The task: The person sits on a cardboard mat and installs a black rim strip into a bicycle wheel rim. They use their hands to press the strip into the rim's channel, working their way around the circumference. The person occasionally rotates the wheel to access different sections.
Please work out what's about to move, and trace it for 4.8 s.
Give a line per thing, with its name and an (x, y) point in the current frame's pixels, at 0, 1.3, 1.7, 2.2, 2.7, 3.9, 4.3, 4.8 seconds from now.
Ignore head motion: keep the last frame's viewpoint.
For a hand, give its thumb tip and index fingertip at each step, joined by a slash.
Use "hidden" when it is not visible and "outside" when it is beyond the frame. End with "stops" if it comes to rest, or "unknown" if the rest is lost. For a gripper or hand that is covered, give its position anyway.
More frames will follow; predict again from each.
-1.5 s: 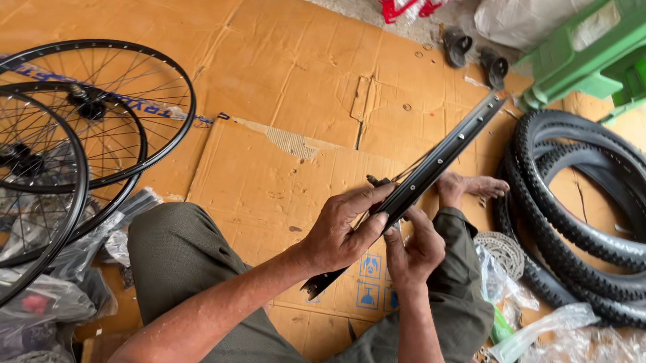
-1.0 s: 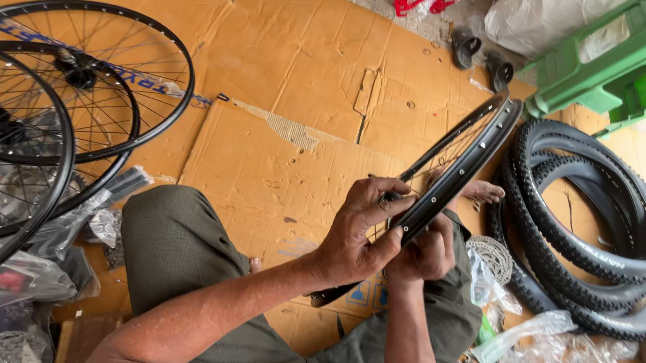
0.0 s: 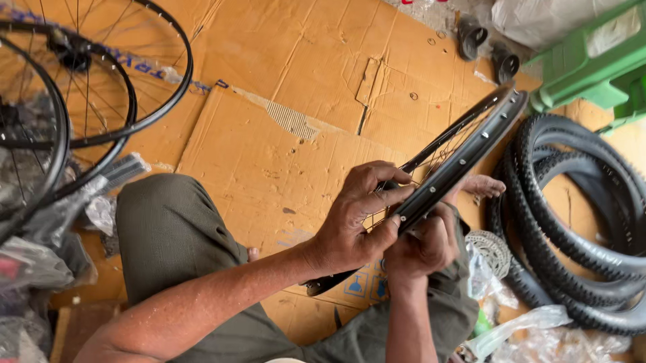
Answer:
left hand: (398, 220)/(412, 191) (399, 210)/(405, 198) (390, 220)/(414, 189) (386, 222)/(409, 194) (390, 222)/(411, 197) (390, 213)/(400, 188) (385, 230)/(409, 191) (379, 228)/(407, 192)
right hand: (400, 206)/(415, 214) (435, 189)/(426, 184) (406, 211)/(394, 202) (370, 208)/(379, 194) (369, 212)/(379, 196) (410, 208)/(415, 199) (396, 217)/(391, 213) (392, 238)/(393, 207)

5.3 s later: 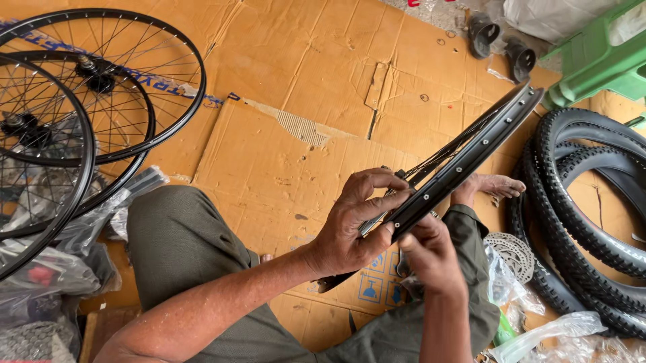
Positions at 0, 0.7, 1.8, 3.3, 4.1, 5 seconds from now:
left hand: (388, 227)/(411, 194) (398, 210)/(399, 197) (395, 217)/(399, 203) (410, 214)/(406, 200) (399, 224)/(403, 207) (404, 219)/(417, 194)
right hand: (399, 233)/(399, 214) (410, 209)/(429, 203) (407, 218)/(393, 204) (411, 222)/(395, 195) (405, 196)/(409, 181) (426, 215)/(421, 205)

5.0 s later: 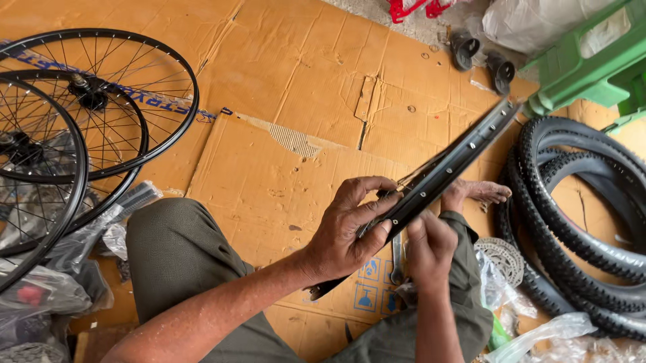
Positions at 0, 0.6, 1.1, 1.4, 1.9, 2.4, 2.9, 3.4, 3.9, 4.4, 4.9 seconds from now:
small round silver spoke wrench: hidden hidden hidden hidden (404, 227) hidden hidden hidden hidden (415, 210) (403, 223)
left hand: (388, 224)/(399, 199) (387, 229)/(398, 208) (386, 222)/(396, 197) (391, 217)/(385, 199) (387, 217)/(390, 209) (374, 222)/(376, 198) (378, 219)/(380, 198) (389, 216)/(398, 189) (388, 213)/(387, 190) (392, 213)/(394, 197) (381, 226)/(393, 193)
right hand: (411, 218)/(406, 210) (401, 234)/(397, 212) (392, 216)/(404, 207) (391, 226)/(405, 225) (400, 229)/(419, 218) (394, 214)/(379, 205) (373, 200)/(389, 208) (367, 218)/(375, 199) (377, 201)/(392, 208) (396, 216)/(409, 212) (391, 221)/(391, 210)

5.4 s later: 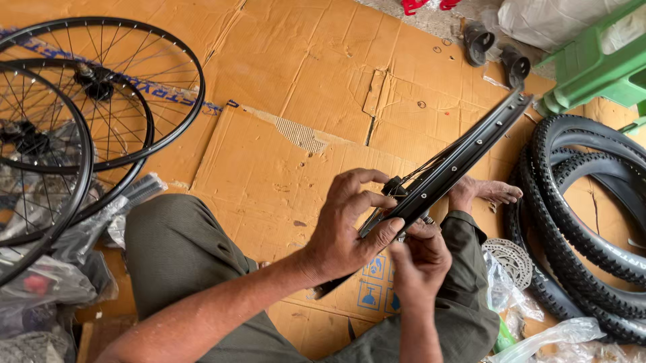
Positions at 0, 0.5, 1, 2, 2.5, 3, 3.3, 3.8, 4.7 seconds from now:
black spoked bicycle wheel: (419, 196) (434, 206) (453, 208) (427, 202) (428, 205) (429, 204) (420, 202) (428, 204) (438, 197)
left hand: (400, 224)/(389, 205) (418, 231)/(419, 213) (430, 228)/(432, 203) (395, 228)/(400, 199) (404, 232)/(409, 212) (395, 228)/(391, 217) (388, 228)/(400, 212) (404, 226)/(398, 209) (402, 221)/(398, 188)
right hand: (397, 236)/(405, 230) (394, 219)/(398, 211) (414, 218)/(426, 213) (398, 209)/(412, 212) (400, 231)/(396, 203) (403, 225)/(393, 209) (389, 225)/(401, 209) (401, 230)/(412, 216) (402, 206)/(401, 191)

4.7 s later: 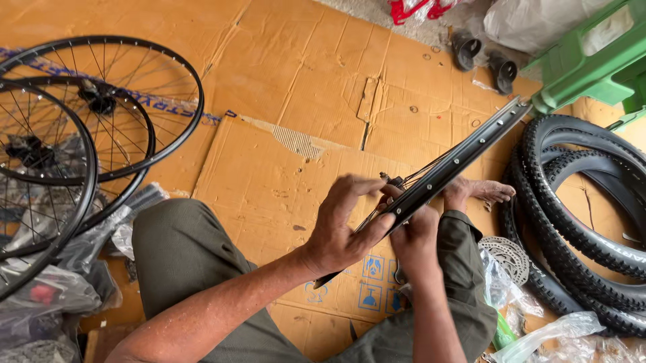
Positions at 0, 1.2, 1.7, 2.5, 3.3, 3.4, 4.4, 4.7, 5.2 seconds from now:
black spoked bicycle wheel: (417, 195) (414, 198) (407, 196) (393, 196) (403, 197) (408, 195) (415, 200) (410, 193) (411, 199)
small round silver spoke wrench: hidden hidden hidden (412, 210) hidden hidden hidden (396, 222) hidden
left hand: (384, 218)/(378, 188) (380, 225)/(395, 201) (377, 220)/(391, 196) (373, 207)/(382, 189) (385, 215)/(375, 201) (386, 220)/(381, 204) (395, 222)/(401, 208) (385, 212)/(391, 200) (379, 227)/(395, 197)
right hand: (386, 208)/(385, 194) (410, 229)/(396, 216) (398, 229)/(390, 207) (407, 211)/(419, 203) (375, 224)/(388, 211) (379, 225)/(381, 200) (388, 229)/(397, 226) (391, 224)/(412, 212) (385, 224)/(400, 225)

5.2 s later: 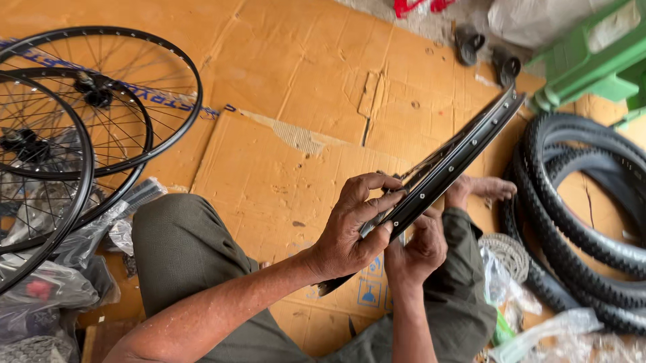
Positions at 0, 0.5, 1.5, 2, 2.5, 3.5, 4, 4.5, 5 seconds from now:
black spoked bicycle wheel: (419, 196) (423, 194) (419, 180) (418, 183) (414, 190) (420, 188) (422, 190) (411, 194) (412, 192)
left hand: (384, 225)/(403, 194) (397, 226)/(387, 210) (387, 216)/(393, 202) (359, 204)/(363, 189) (391, 219)/(405, 182) (394, 215)/(397, 196) (401, 208)/(410, 180) (378, 219)/(371, 209) (379, 217)/(390, 204)
right hand: (390, 219)/(405, 221) (402, 233)/(391, 202) (372, 225)/(368, 208) (395, 190)/(391, 188) (403, 201)/(393, 192) (385, 220)/(372, 208) (385, 202)/(387, 196) (401, 217)/(381, 208) (378, 216)/(387, 196)

